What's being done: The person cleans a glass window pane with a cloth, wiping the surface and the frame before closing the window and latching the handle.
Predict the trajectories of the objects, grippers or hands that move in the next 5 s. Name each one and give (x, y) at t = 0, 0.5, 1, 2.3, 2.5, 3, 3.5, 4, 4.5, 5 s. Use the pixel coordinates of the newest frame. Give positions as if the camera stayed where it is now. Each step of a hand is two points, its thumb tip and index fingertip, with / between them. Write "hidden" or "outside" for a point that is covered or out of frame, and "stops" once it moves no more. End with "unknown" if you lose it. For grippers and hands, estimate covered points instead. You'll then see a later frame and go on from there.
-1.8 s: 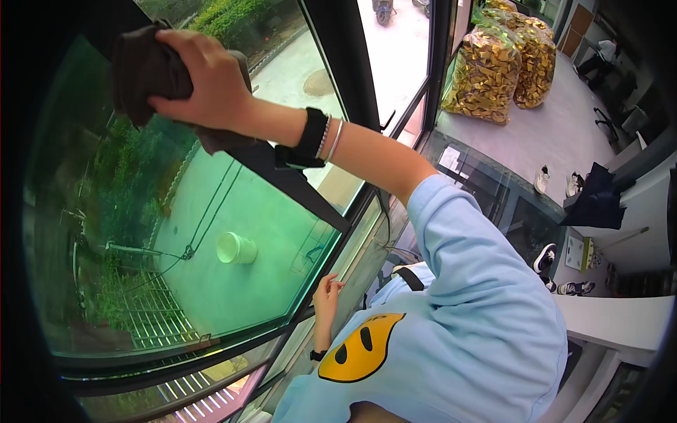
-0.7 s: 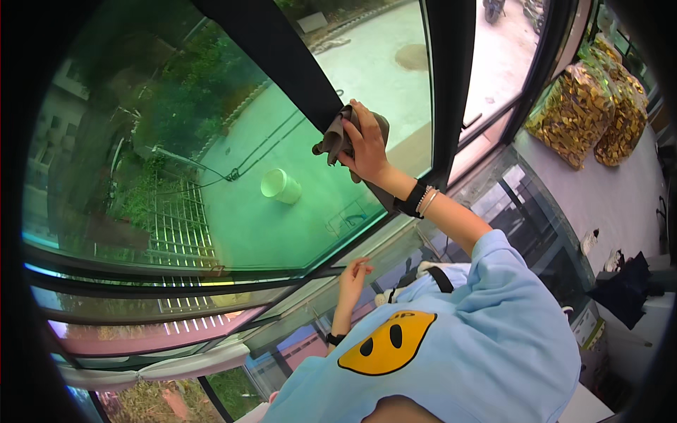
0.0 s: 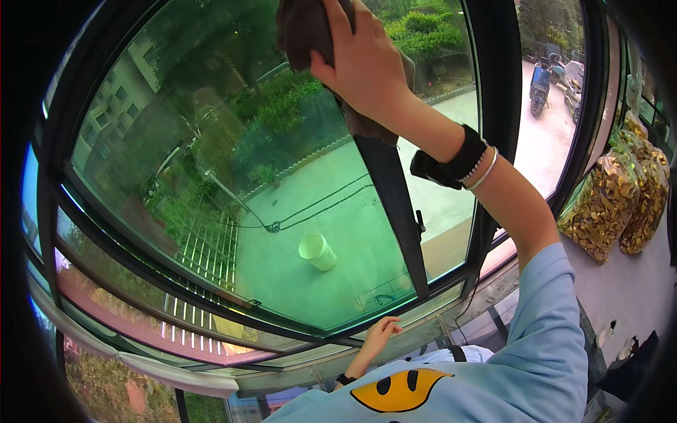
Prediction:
gray-brown cleaning cloth: (328, 53) (317, 50) (307, 47) (418, 270) (423, 276) (410, 250) (416, 271) (426, 290) (439, 315) (429, 303)
left hand: (393, 323)/(400, 320) (385, 327)/(398, 324) (385, 328)/(399, 326) (386, 344)/(392, 342) (380, 344)/(387, 346) (377, 330)/(382, 330) (394, 329)/(399, 327) (402, 329)/(406, 327) (397, 328)/(402, 326) (401, 340)/(403, 336)

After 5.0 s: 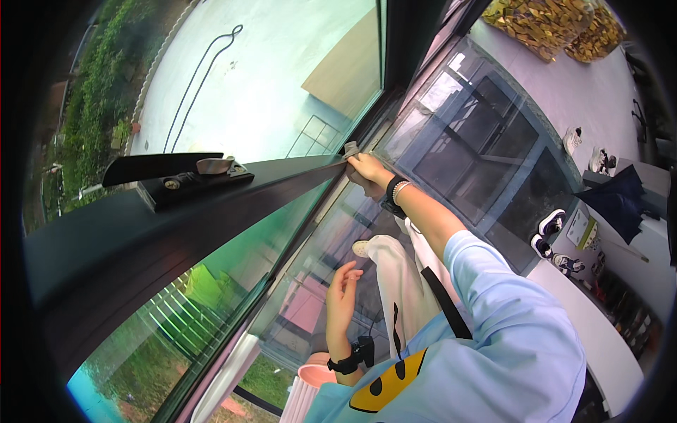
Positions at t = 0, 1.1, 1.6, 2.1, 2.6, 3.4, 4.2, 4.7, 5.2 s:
gray-brown cleaning cloth: (358, 169) (313, 177) (329, 220) (357, 249) (306, 312) (337, 273) (294, 332) (332, 275) (325, 290)
left hand: (354, 275)/(354, 263) (346, 290)/(347, 272) (334, 263)/(312, 236) (328, 288)/(320, 282) (279, 336)/(280, 329) (319, 303)/(318, 280) (298, 340)/(274, 328) (357, 316)/(330, 298) (286, 316)/(295, 295)
right hand: (348, 157)/(354, 163) (286, 150)/(302, 160) (306, 202)/(321, 200) (344, 241)/(331, 216) (321, 293)/(303, 272) (345, 262)/(328, 242) (336, 265)/(331, 264) (333, 263)/(320, 263) (326, 265)/(319, 259)

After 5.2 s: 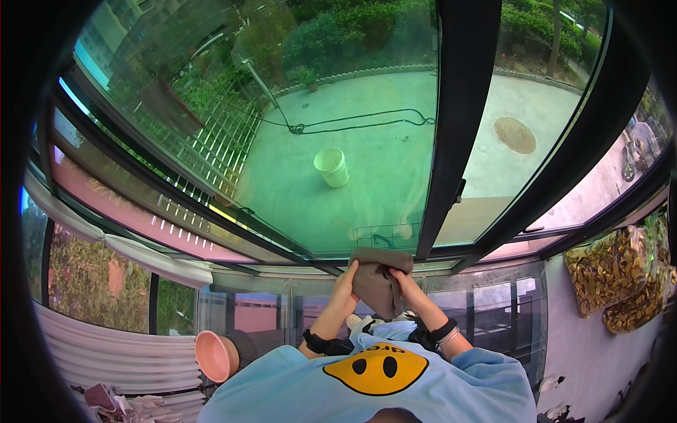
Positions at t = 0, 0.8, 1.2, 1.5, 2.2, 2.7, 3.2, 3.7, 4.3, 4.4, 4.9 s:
gray-brown cleaning cloth: (378, 279) (387, 277) (372, 283) (367, 280) (387, 299) (389, 292) (392, 306) (374, 272) (405, 282) (415, 281) (427, 259)
left hand: (355, 265)/(366, 264) (374, 282)/(347, 266) (360, 278)/(335, 261) (366, 283)/(361, 265) (384, 308)/(379, 303) (381, 300)/(375, 293) (385, 309)/(383, 303) (374, 290)/(373, 280) (391, 309)/(397, 308) (389, 314)/(392, 312) (356, 308)/(359, 306)
right hand: (392, 270)/(385, 269) (396, 276)/(398, 268) (387, 285)/(396, 269) (381, 291)/(392, 271) (397, 287)/(392, 276) (399, 279)/(402, 275) (400, 282)/(401, 278) (402, 278)/(388, 283) (420, 270)/(403, 270) (428, 269)/(412, 269) (434, 248)/(426, 255)

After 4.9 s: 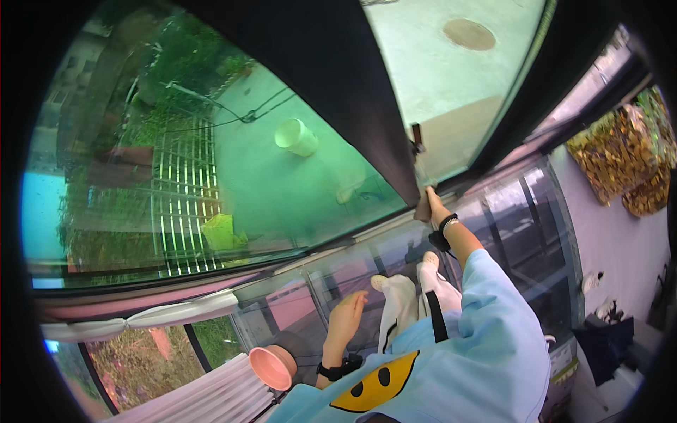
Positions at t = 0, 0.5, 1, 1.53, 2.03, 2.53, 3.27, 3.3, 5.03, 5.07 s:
gray-brown cleaning cloth: (423, 201) (422, 202) (426, 187) (445, 160) (413, 135) (421, 118) (426, 110) (426, 110) (414, 2) outside
left hand: (361, 299)/(364, 294) (352, 290)/(353, 286) (367, 280)/(369, 269) (382, 277)/(386, 267) (383, 283)/(388, 272) (382, 288)/(386, 278) (374, 298)/(378, 290) (373, 298)/(377, 289) (345, 294)/(351, 287) (342, 294)/(348, 286)
right hand: (426, 188)/(420, 197) (429, 183)/(418, 188) (425, 168)/(418, 174) (464, 130)/(444, 133) (403, 152)/(422, 113) (409, 123)/(415, 111) (427, 109)/(420, 103) (427, 109)/(421, 103) (385, 44)/outside (358, 35)/outside

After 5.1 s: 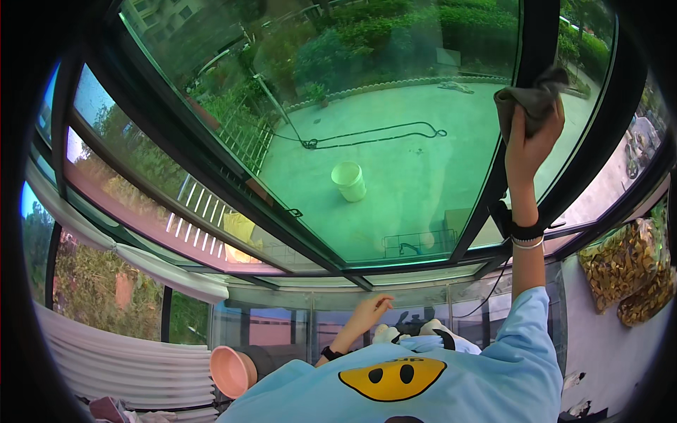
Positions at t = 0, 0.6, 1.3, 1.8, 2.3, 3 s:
gray-brown cleaning cloth: (529, 104) (457, 80) outside hidden hidden (349, 134)
left hand: (387, 302)/(393, 299) (341, 285)/(345, 280) (352, 351)/(363, 347) (364, 355)/(372, 352) stops
right hand: (521, 117)/(546, 105) (438, 95)/(474, 56) unknown

